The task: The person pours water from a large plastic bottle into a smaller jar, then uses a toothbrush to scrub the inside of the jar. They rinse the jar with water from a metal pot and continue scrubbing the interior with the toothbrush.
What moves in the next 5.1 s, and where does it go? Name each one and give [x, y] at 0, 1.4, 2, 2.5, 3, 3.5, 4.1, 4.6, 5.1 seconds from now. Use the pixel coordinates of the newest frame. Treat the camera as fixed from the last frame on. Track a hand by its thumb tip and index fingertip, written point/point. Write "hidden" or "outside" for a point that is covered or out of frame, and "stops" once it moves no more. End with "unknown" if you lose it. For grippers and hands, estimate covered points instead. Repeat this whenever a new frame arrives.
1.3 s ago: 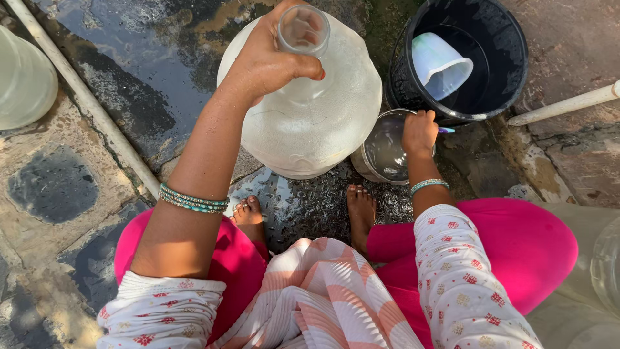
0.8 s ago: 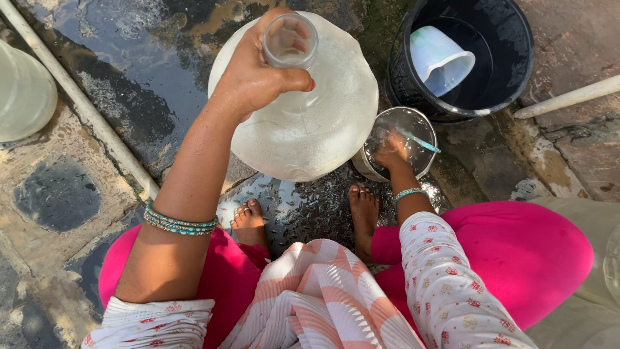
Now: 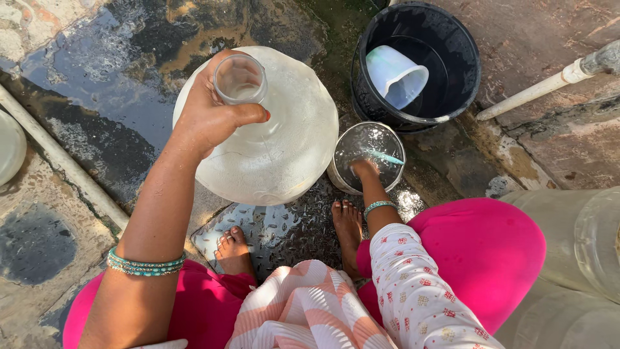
large clear plastic water jug: [258, 128] [263, 141] [256, 138] [287, 145] [295, 151] [292, 150] [290, 151] [286, 150] [282, 151]
handful of gravel: hidden hidden [355, 155] [432, 95] [422, 86] [421, 94] [420, 93] [427, 89] [416, 82]
left hand: [266, 116]/[257, 73] [311, 122]/[295, 70] [307, 118]/[292, 70] [372, 132]/[371, 84] [388, 140]/[389, 94] [391, 141]/[389, 96] [386, 143]/[390, 88] [382, 138]/[380, 83] [377, 133]/[375, 83]
right hand: [350, 166]/[352, 162] [361, 149]/[354, 142] [366, 142]/[362, 141] [462, 75]/[455, 68] [453, 61]/[433, 57] [468, 60]/[435, 77] [502, 65]/[420, 76] [500, 64]/[409, 91] [485, 59]/[427, 72]

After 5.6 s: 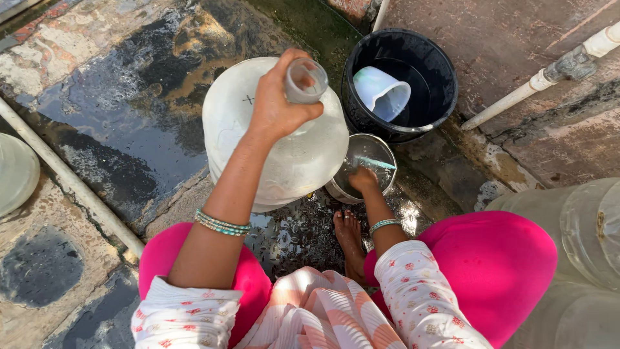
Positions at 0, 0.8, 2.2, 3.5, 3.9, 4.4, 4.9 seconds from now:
large clear plastic water jug: [276, 136] [270, 126] [269, 130] [299, 142] stops
handful of gravel: hidden hidden hidden [420, 115] [411, 90] [396, 95] [395, 97]
left hand: [321, 107]/[313, 65] [305, 117]/[296, 76] [310, 125]/[301, 82] [362, 132]/[363, 90] [370, 135]/[371, 93] [378, 137]/[376, 93] [376, 138]/[375, 93]
right hand: [347, 174]/[355, 169] [340, 184]/[355, 165] [350, 158]/[345, 161] [439, 97]/[435, 96] [444, 67]/[430, 67] [431, 66]/[416, 65] [426, 64]/[399, 68]

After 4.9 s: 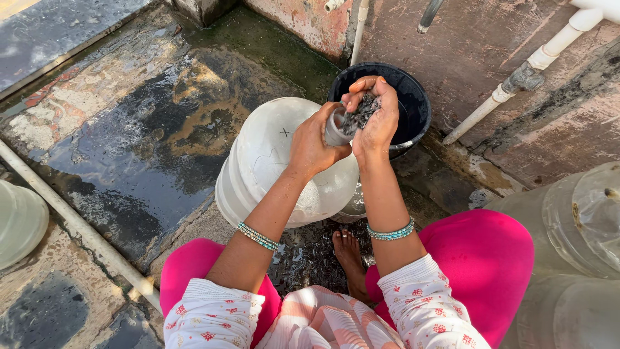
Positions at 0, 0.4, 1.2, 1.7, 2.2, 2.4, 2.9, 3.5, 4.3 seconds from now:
large clear plastic water jug: [285, 163] [283, 163] [273, 161] [255, 153] [255, 153] [255, 153] [255, 153] [252, 157] [277, 156]
handful of gravel: [361, 111] [364, 110] [367, 142] hidden hidden hidden hidden hidden hidden
handful of gravel: hidden hidden hidden hidden hidden hidden [349, 182] [351, 187] [372, 156]
left hand: [350, 148]/[344, 109] [348, 150]/[342, 110] [313, 134]/[302, 99] [244, 154]/[206, 106] [311, 256]/[304, 233] [310, 250]/[307, 238] [222, 146]/[200, 112] [263, 125]/[239, 105] [322, 153]/[319, 115]
right hand: [383, 81]/[360, 87] [379, 77]/[351, 81] [372, 124]/[364, 133] [329, 203]/[338, 184] [338, 201]/[342, 192] [339, 202]/[345, 203] [351, 168]/[343, 172] [362, 174]/[348, 174] [384, 142]/[381, 138]

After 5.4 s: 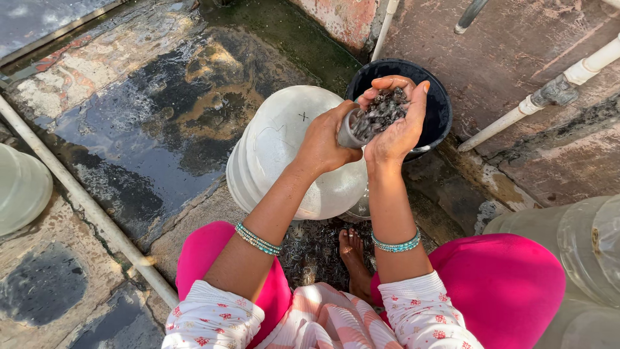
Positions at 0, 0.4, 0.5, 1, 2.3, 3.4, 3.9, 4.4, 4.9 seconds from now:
large clear plastic water jug: [295, 153] [296, 154] [296, 155] [284, 154] [249, 171] [253, 173] [258, 169] stops
purple and teal toothbrush: hidden hidden hidden hidden [343, 43] [258, 103] [257, 105] [254, 127] [254, 122]
left hand: [359, 155]/[357, 107] [357, 155]/[358, 109] [355, 155]/[357, 112] [329, 146]/[322, 109] [272, 139]/[260, 104] [268, 117]/[279, 109] [272, 122]/[280, 106] [282, 146]/[275, 107] [282, 154]/[280, 118]
right hand: [431, 86]/[386, 88] [433, 86]/[377, 92] [436, 84]/[391, 90] [372, 163]/[364, 169] [340, 52]/[348, 48] [383, 1]/[329, 19] [252, 94]/[245, 89] [246, 101]/[253, 107] [250, 85]/[257, 96]

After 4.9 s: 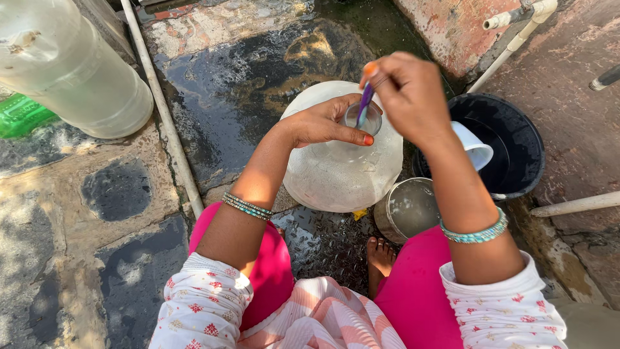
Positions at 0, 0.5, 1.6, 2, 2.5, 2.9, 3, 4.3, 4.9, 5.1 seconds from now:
purple and teal toothbrush: [364, 105] [364, 100] [376, 90] [401, 84] [393, 82] [369, 94] [370, 93] [359, 112] [372, 98] [402, 86]
left hand: [369, 145]/[376, 110] [367, 144]/[375, 108] [371, 139]/[379, 104] [370, 141]/[378, 109] [370, 140]/[377, 110] [374, 108]/[385, 113] [374, 108]/[385, 117] [379, 136]/[378, 91] [373, 139]/[374, 105] [372, 141]/[374, 110]
right hand: [373, 68]/[371, 81] [378, 56]/[374, 72] [392, 51]/[387, 72] [439, 36]/[418, 61] [422, 35]/[407, 60] [383, 60]/[383, 73] [476, 55]/[435, 49] [363, 73]/[367, 85] [387, 54]/[383, 77] [425, 45]/[412, 74]

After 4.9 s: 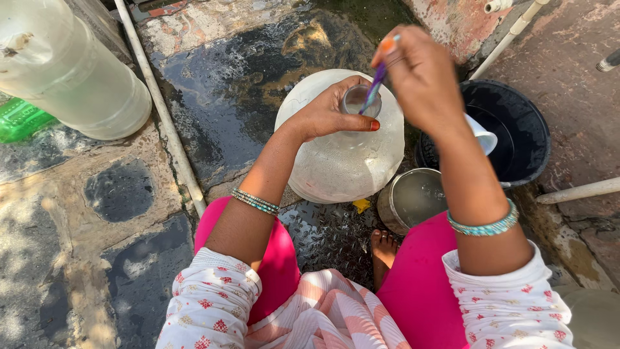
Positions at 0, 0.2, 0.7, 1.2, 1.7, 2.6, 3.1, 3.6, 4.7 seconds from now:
large clear plastic water jug: [340, 138] [341, 136] [345, 138] [341, 133] [352, 132] [349, 137] [353, 136] [355, 137] [358, 141]
purple and teal toothbrush: [374, 87] [404, 73] [411, 76] [359, 97] [374, 89] [362, 99] [379, 95] [383, 100] [389, 100]
left hand: [376, 130]/[376, 94] [376, 132]/[376, 100] [372, 132]/[375, 101] [369, 123]/[361, 79] [371, 132]/[376, 96] [370, 133]/[379, 91] [368, 135]/[378, 93] [366, 138]/[378, 96] [365, 137]/[381, 102]
right hand: [387, 40]/[384, 65] [427, 28]/[414, 59] [440, 26]/[419, 57] [357, 67]/[362, 85] [384, 37]/[382, 61] [363, 57]/[372, 74] [387, 56]/[392, 71] [387, 62]/[396, 78] [390, 73]/[394, 81]

